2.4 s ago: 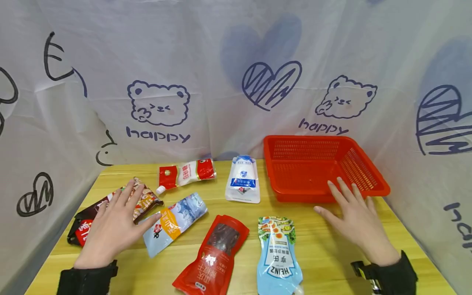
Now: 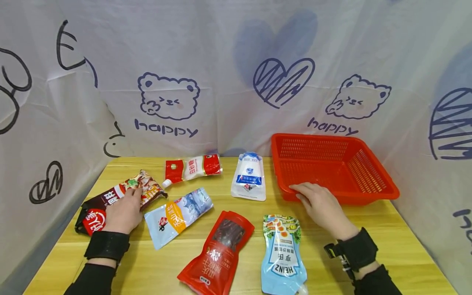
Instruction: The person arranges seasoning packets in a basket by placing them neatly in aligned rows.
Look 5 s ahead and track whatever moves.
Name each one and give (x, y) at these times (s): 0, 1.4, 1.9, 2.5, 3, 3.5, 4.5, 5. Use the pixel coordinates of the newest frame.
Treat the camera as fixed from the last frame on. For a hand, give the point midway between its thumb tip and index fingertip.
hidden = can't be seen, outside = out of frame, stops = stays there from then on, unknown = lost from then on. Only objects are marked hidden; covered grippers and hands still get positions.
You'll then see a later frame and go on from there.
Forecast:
dark fish seasoning packet: (122, 201) (140, 179) (178, 174) (213, 175) (226, 180) (229, 182) (244, 168) (248, 163)
left hand: (144, 198) (157, 174) (190, 174) (224, 179) (237, 187) (238, 189) (218, 173) (215, 178)

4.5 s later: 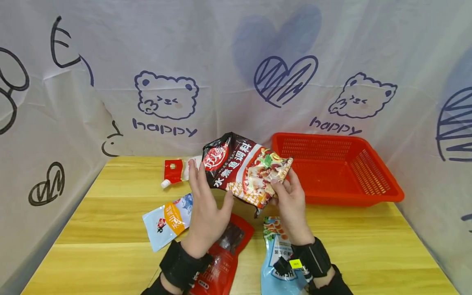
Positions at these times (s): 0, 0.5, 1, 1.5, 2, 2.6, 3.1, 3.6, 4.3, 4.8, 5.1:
dark fish seasoning packet: (244, 170) (248, 165) (231, 173) (225, 171) (220, 169) (239, 177) (253, 194) (258, 191) (304, 159) (346, 145) (358, 144)
left hand: (217, 175) (214, 179) (223, 179) (220, 179) (214, 173) (225, 180) (232, 190) (231, 185) (244, 167) (277, 179) (285, 185)
right hand: (276, 168) (280, 168) (263, 178) (257, 180) (266, 173) (268, 174) (267, 184) (270, 179) (312, 154) (353, 141) (364, 140)

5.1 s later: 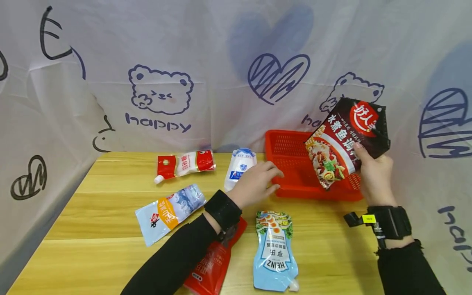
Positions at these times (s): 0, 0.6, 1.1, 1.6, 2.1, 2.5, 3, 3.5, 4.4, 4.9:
dark fish seasoning packet: (347, 141) (359, 142) (359, 152) (360, 157) (364, 158) stops
right hand: (352, 137) (362, 139) (362, 147) (363, 153) (372, 158) (385, 154) (347, 150) (302, 173) (291, 186) (291, 186)

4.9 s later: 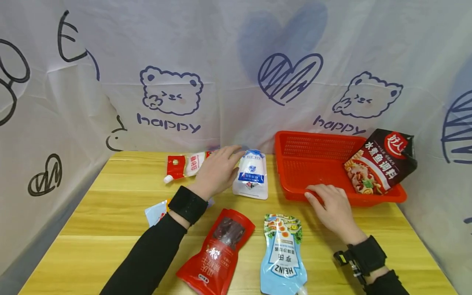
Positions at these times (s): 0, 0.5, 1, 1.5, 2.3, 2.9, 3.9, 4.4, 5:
red and white sugar pouch: (194, 165) (194, 165) (194, 165) (195, 163) (190, 165) (188, 163) (213, 180) (222, 186) (225, 180)
left hand: (240, 160) (207, 159) (206, 163) (207, 163) (203, 163) (201, 160) (226, 180) (236, 189) (237, 187)
right hand: (301, 189) (301, 190) (301, 190) (301, 189) (301, 190) (300, 188) (271, 171) (256, 172) (258, 173)

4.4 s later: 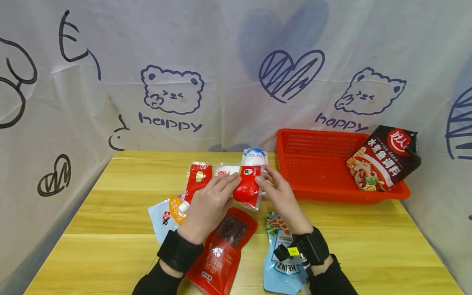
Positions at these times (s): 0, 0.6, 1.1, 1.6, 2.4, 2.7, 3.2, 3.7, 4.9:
red and white sugar pouch: (224, 184) (226, 178) (239, 168) (241, 162) (232, 163) (232, 165) (227, 164) (230, 167) (241, 172)
left hand: (238, 187) (239, 185) (234, 175) (205, 162) (228, 168) (227, 169) (220, 169) (221, 170) (227, 174)
right hand: (257, 170) (260, 171) (271, 165) (275, 164) (266, 167) (265, 169) (263, 168) (262, 167) (258, 175)

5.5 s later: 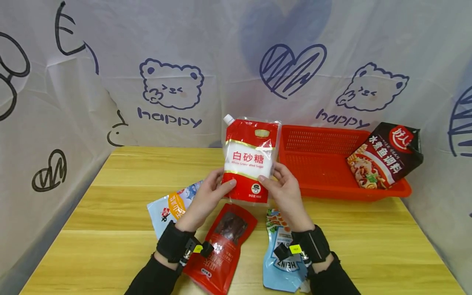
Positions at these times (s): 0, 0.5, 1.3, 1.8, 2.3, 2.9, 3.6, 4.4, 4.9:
red and white sugar pouch: (250, 161) (249, 162) (254, 172) (253, 180) (256, 181) (281, 161) (336, 140) (367, 146) (368, 155)
left hand: (230, 174) (231, 176) (227, 177) (224, 182) (226, 183) (231, 167) (274, 173) (293, 185) (291, 185)
right hand: (261, 168) (259, 169) (268, 165) (271, 168) (270, 168) (297, 155) (349, 134) (376, 138) (375, 148)

